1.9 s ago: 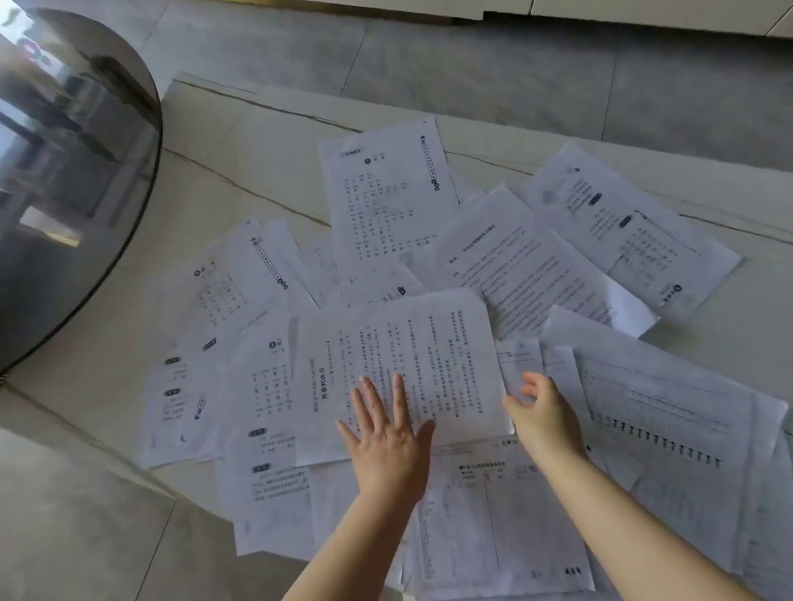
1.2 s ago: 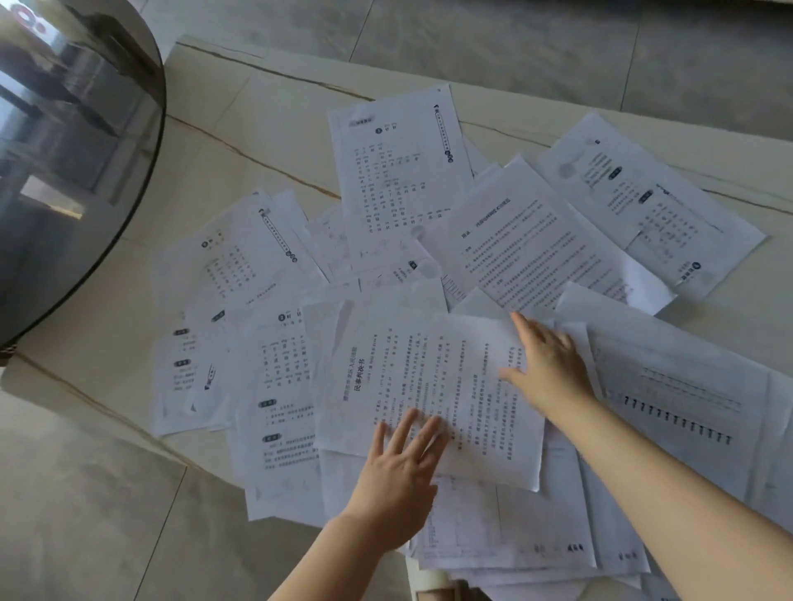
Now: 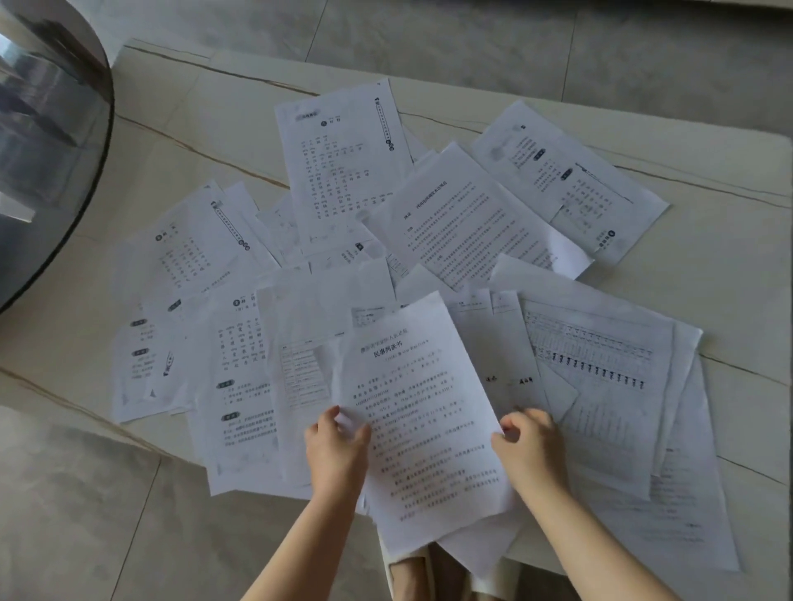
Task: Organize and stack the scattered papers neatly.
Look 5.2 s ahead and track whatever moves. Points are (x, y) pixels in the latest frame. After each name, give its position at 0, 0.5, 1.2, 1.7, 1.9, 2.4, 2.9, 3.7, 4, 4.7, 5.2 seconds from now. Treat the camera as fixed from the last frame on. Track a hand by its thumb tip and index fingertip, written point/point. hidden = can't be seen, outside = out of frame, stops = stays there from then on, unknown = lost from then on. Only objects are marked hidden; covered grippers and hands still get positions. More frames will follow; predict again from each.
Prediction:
stack of printed text documents: (419, 424) (450, 395) (411, 424) (448, 379) (445, 379) (548, 350) (566, 367) (616, 462) (570, 438) (349, 387) (511, 411)
sheet with dense paragraphs: (471, 229) (471, 229) (471, 229) (471, 229) (471, 229) (471, 229) (471, 229) (471, 229) (471, 229) (471, 229) (490, 219)
left hand: (369, 422)/(339, 404) (374, 418)/(354, 398) (375, 406)/(366, 409) (393, 394)/(399, 385) (394, 389)/(395, 382) (486, 399)/(488, 393) (500, 406)/(490, 394) (527, 456)/(517, 430) (493, 446)/(488, 435) (286, 391)/(277, 390) (467, 452)/(461, 449)
right hand: (501, 435)/(500, 433) (506, 409)/(522, 422) (467, 419)/(475, 421) (511, 364)/(519, 353) (504, 362)/(517, 345) (617, 337)/(629, 338) (623, 353)/(639, 344) (678, 475)/(668, 446) (621, 438)/(628, 434) (389, 379)/(414, 369) (555, 388)/(564, 385)

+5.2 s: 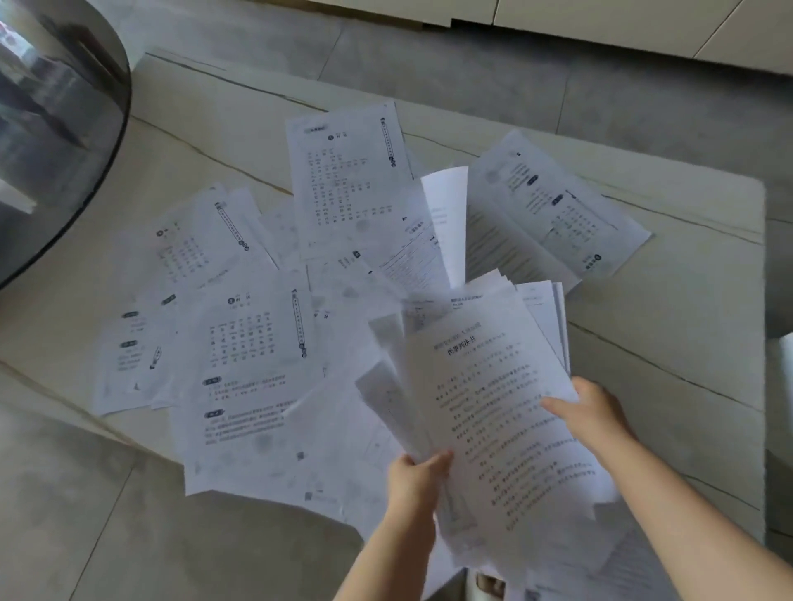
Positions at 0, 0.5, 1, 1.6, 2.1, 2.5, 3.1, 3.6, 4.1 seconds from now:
stack of printed text documents: (496, 421) (543, 417) (501, 294) (507, 293) (555, 323) (554, 334) (520, 339) (547, 350) (410, 480)
left hand: (451, 460)/(445, 458) (496, 439)/(485, 438) (448, 310)/(446, 308) (438, 294)/(431, 290) (410, 297)/(398, 276) (440, 302)/(454, 311) (465, 322)/(448, 309) (483, 316)/(478, 291) (357, 502)/(339, 478)
right hand: (540, 401)/(548, 399) (588, 398)/(619, 406) (553, 285)/(561, 283) (552, 287)/(565, 293) (605, 334)/(604, 326) (602, 342)/(601, 336) (561, 339)/(563, 329) (593, 339)/(604, 319) (463, 441)/(471, 417)

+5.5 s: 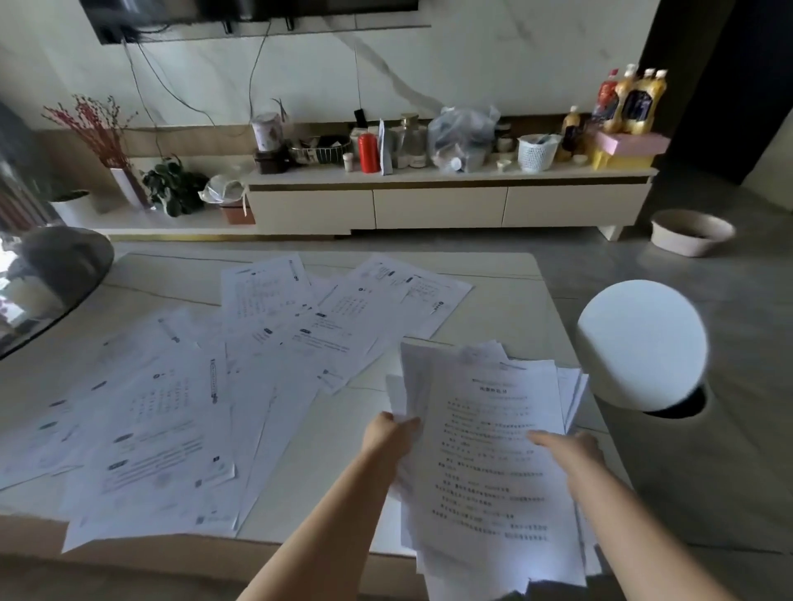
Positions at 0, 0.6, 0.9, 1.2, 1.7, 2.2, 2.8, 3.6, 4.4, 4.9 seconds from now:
stack of printed text documents: (489, 465) (462, 326) (455, 364) (454, 329) (449, 343) (454, 346) (481, 430) (497, 388) stops
worksheet stack with character grid on top: (155, 434) (155, 434) (155, 434) (155, 434) (155, 434) (155, 434) (155, 434) (155, 434) (202, 421) (214, 425)
left hand: (419, 420)/(411, 424) (406, 348)/(390, 323) (415, 338)/(387, 319) (409, 312)/(406, 288) (404, 312)/(412, 291) (403, 337)/(394, 314) (432, 431)/(423, 421) (124, 511)/(129, 490) (174, 449)/(168, 421) (148, 391)/(107, 379)
right hand: (525, 440)/(545, 443) (527, 351)/(529, 315) (517, 356)/(520, 327) (496, 308)/(498, 288) (493, 307)/(486, 304) (508, 334)/(510, 314) (540, 439)/(548, 413) (271, 455)/(268, 449) (221, 414)/(242, 394) (292, 347)/(318, 338)

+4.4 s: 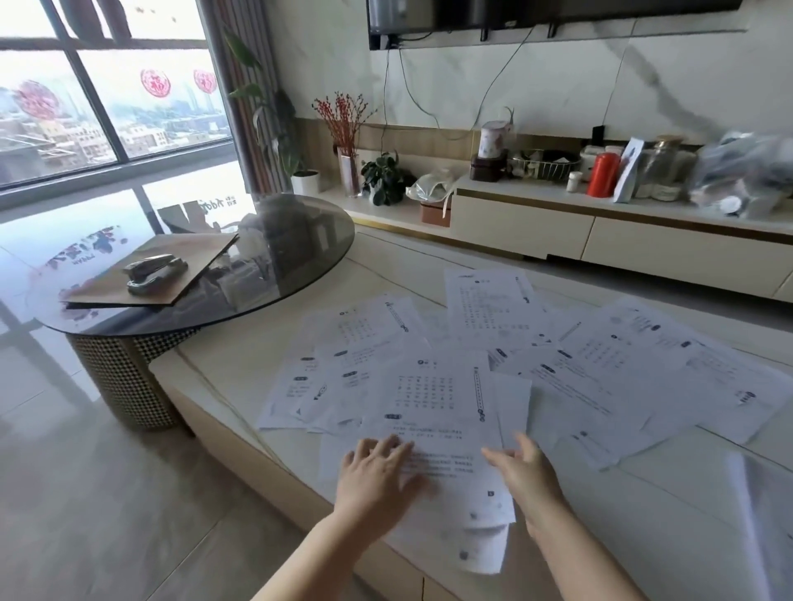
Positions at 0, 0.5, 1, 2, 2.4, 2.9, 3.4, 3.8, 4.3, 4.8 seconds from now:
worksheet stack with character grid on top: (431, 434) (425, 434) (498, 490) (501, 566) (527, 525) (552, 525) (584, 517) (559, 516) (547, 508) (563, 506)
worksheet with long character rows: (492, 304) (492, 304) (492, 304) (496, 402) (509, 387) (489, 385) (507, 396) (496, 402) (488, 404) (490, 416)
worksheet with black labels: (700, 366) (700, 366) (697, 369) (625, 384) (615, 389) (591, 381) (597, 369) (599, 361) stops
worksheet with small character grid: (362, 328) (362, 328) (420, 350) (407, 370) (391, 364) (383, 371) (392, 366) (381, 367) stops
left hand: (424, 465)/(413, 426) (388, 381)/(352, 353) (491, 423)/(457, 373) (535, 536)/(510, 437) (541, 493)/(504, 415) (509, 477)/(475, 415) (493, 423)/(448, 379) (461, 377)/(441, 362) (439, 370)/(440, 370) (460, 360)/(443, 337)
right hand: (482, 447)/(497, 429) (549, 389)/(565, 383) (604, 389)/(616, 377) (571, 423)/(572, 402) (573, 426)/(585, 402) (573, 417)/(587, 398) (577, 398)/(583, 387) (537, 423)/(547, 388) (555, 407)/(559, 375) (559, 407)/(557, 376)

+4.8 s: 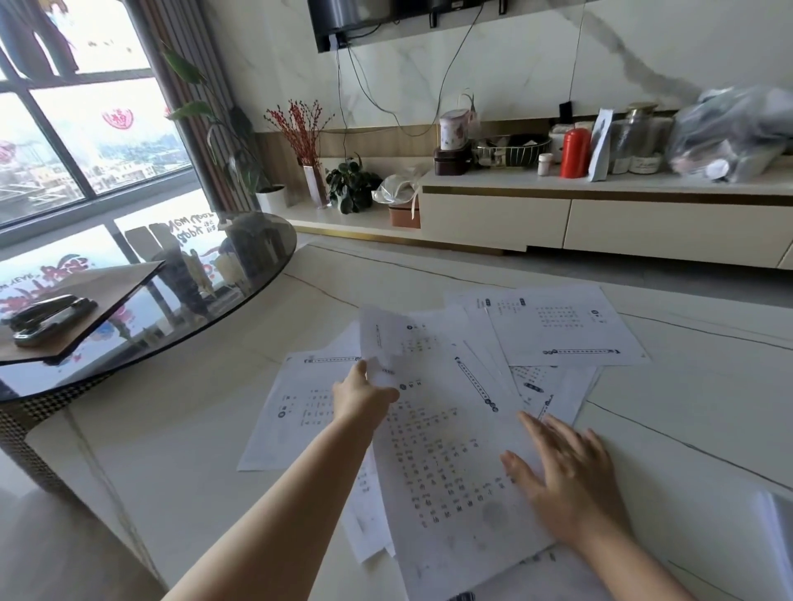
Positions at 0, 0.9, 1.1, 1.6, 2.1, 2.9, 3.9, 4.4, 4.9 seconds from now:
worksheet stack with character grid on top: (539, 582) (520, 593) (532, 584) outside outside outside outside outside outside
worksheet with long character rows: (452, 452) (461, 436) (465, 388) (433, 474) (460, 587) outside outside outside outside
worksheet with black labels: (545, 387) (560, 384) (554, 387) (537, 398) outside stops
left hand: (397, 392)/(377, 362) (413, 356)/(399, 348) (429, 316)/(410, 303) (383, 426)/(374, 426) (402, 538)/(389, 506) outside/(420, 584) (385, 582)/(386, 540) outside/(372, 569) outside
right hand: (515, 452)/(519, 401) (510, 441)/(525, 403) (517, 411)/(536, 366) (509, 468)/(523, 417) outside/(617, 538) outside outside outside outside

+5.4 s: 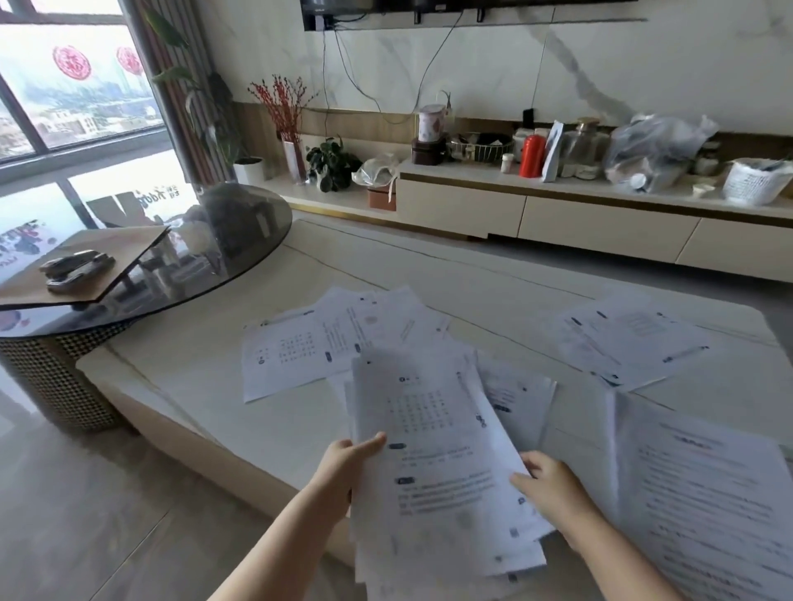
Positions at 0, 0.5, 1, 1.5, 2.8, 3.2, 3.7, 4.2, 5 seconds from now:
worksheet stack with character grid on top: (440, 459) (447, 434) (470, 428) (505, 370) (638, 339) (589, 334) (530, 337) (556, 310) (394, 381)
worksheet with black labels: (518, 397) (538, 360) hidden hidden hidden hidden hidden hidden hidden
worksheet with small character grid: (310, 347) (310, 347) (310, 347) (310, 347) (310, 347) (310, 347) (310, 347) (317, 342) (296, 396)
left hand: (386, 440)/(387, 451) (405, 419)/(397, 404) (419, 405)/(414, 384) (448, 388)/(430, 353) (511, 324)/(519, 335) (499, 342)/(496, 338) (503, 367)/(497, 334) (420, 373)/(401, 343) (288, 462)/(226, 481)
right hand: (510, 477)/(504, 474) (512, 398)/(527, 404) (527, 397)/(527, 375) (554, 360)/(563, 332) (658, 361)/(666, 360) (625, 357)/(642, 355) (561, 342)/(583, 330) (613, 317)/(604, 307) (438, 358)/(432, 345)

